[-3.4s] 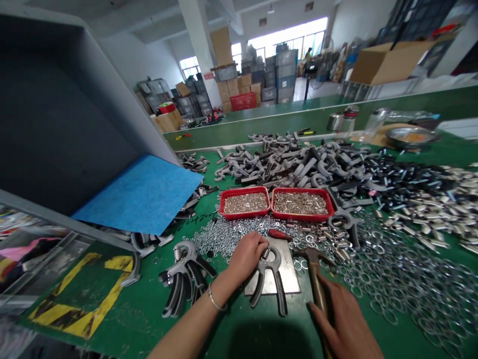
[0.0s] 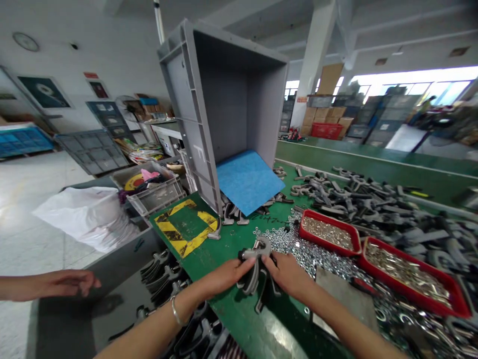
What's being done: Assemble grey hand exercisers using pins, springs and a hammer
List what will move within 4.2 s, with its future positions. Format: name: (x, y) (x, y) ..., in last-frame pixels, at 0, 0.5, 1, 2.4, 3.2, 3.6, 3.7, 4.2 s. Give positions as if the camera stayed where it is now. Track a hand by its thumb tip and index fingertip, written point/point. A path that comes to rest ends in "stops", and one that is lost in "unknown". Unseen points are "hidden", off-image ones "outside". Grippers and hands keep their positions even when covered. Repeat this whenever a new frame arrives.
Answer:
bunch of grey hand exercisers: (258, 269) (221, 261) (212, 263) hidden hidden hidden hidden hidden
left hand: (256, 260)/(253, 278) (220, 254)/(218, 271) (258, 268)/(267, 256) (318, 289)/(310, 278) (357, 353)/(349, 347) outside outside (383, 326)/(373, 324)
right hand: (263, 255)/(265, 264) (215, 268)/(231, 249) (253, 303)/(251, 284) outside outside outside outside (418, 324)/(411, 323)

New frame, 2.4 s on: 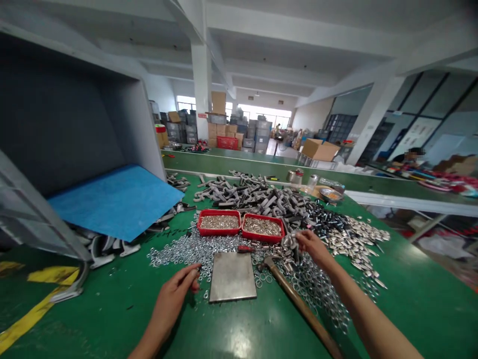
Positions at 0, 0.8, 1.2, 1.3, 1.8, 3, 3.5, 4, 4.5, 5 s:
grey exerciser handle half: (72, 290) (72, 290) (72, 290) (72, 290) (72, 290) (72, 290) (80, 283) (127, 279) (234, 296) (214, 280)
metal coil spring: hidden hidden hidden hidden (256, 257) hidden hidden (227, 271) (235, 256) (239, 271)
left hand: (197, 270)/(199, 265) (228, 295)/(229, 296) (248, 312)/(250, 313) (246, 302)/(248, 304) (243, 266)/(242, 269) (228, 267)/(229, 268) (120, 254)/(118, 252) (130, 274)/(139, 270) (231, 302)/(230, 291) (212, 277)/(216, 263)
right hand: (294, 236)/(294, 235) (296, 266)/(293, 266) (285, 268)/(285, 269) (285, 265)/(285, 265) (258, 252)/(258, 253) unknown

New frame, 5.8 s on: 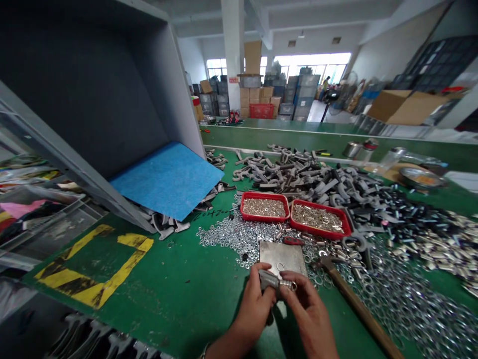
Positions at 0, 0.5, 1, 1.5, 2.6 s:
grey exerciser handle half: (268, 281) (243, 289) (258, 274) (270, 277) (277, 277)
metal coil spring: (286, 285) (239, 264) (250, 259) (260, 258) (262, 252)
left hand: (275, 289)/(272, 271) (250, 267)/(253, 275) (259, 258)/(263, 260) (265, 260)/(267, 261) (270, 249)/(275, 257)
right hand: (286, 284)/(286, 278) (281, 274)/(279, 276) (270, 263)/(263, 265) (272, 281)/(268, 272) (373, 268)/(370, 258)

